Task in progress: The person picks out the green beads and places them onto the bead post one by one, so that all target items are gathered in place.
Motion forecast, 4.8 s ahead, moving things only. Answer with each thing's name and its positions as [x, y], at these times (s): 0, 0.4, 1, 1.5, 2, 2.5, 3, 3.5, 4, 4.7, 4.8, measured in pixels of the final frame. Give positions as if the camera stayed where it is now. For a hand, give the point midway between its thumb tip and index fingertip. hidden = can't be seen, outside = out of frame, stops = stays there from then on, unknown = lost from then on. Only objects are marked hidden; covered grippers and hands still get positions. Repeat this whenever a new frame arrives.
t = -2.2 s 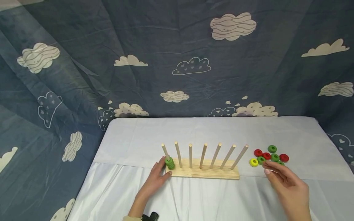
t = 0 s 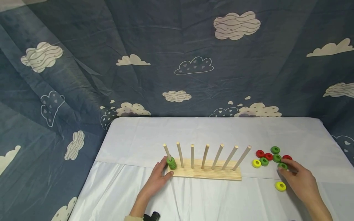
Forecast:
green wooden ring bead: [282, 166] [281, 167] [280, 169] [284, 168] [281, 161] [279, 158] [276, 153] [272, 147] [265, 139] [249, 130] [248, 129]
right hand: [285, 162] [284, 165] [284, 167] [289, 166] [285, 160] [281, 156] [278, 151] [275, 145] [268, 138] [253, 132] [251, 131]

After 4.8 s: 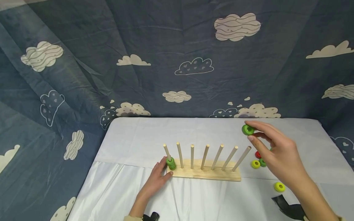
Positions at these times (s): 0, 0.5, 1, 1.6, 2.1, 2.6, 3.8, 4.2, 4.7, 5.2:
green wooden ring bead: [248, 130] [238, 127] [226, 127] [210, 130] [197, 131] [185, 131] [165, 138] [164, 143] [165, 146] [170, 159]
right hand: [251, 132] [242, 130] [230, 131] [215, 133] [202, 135] [190, 134] [170, 141] [169, 145] [170, 148] [171, 145]

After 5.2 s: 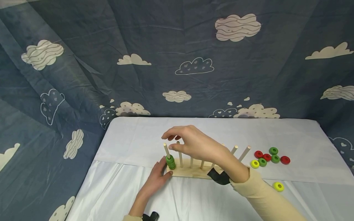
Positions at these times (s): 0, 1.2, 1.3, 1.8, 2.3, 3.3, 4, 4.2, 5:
right hand: [171, 144] [192, 159] [194, 162] [203, 173] [218, 179] [257, 169] [265, 161] stops

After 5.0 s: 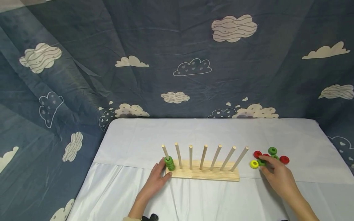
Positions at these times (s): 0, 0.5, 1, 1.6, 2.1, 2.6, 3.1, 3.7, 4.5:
green wooden ring bead: [262, 162] [261, 166] [260, 167] [265, 158] [265, 149] [261, 142] [256, 136] [247, 133] [231, 130]
right hand: [263, 163] [263, 165] [263, 168] [267, 158] [268, 148] [265, 142] [258, 137] [250, 135] [234, 135]

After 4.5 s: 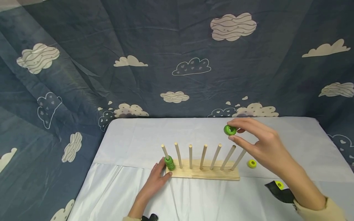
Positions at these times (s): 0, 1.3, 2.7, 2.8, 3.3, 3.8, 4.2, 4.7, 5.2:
green wooden ring bead: [230, 130] [199, 135] [168, 139] [166, 140] [163, 143] [163, 146] [163, 146] [162, 146] [168, 157]
right hand: [234, 135] [204, 137] [172, 141] [171, 142] [168, 144] stops

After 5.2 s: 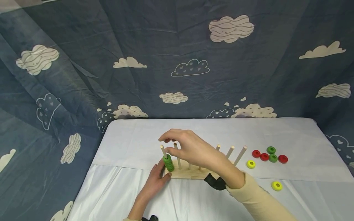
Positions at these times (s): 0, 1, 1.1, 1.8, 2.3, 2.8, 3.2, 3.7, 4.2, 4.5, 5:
right hand: [168, 145] [186, 164] [189, 167] [202, 177] [218, 177] [239, 171] [253, 168] [269, 163] [276, 161] [278, 159] [274, 157]

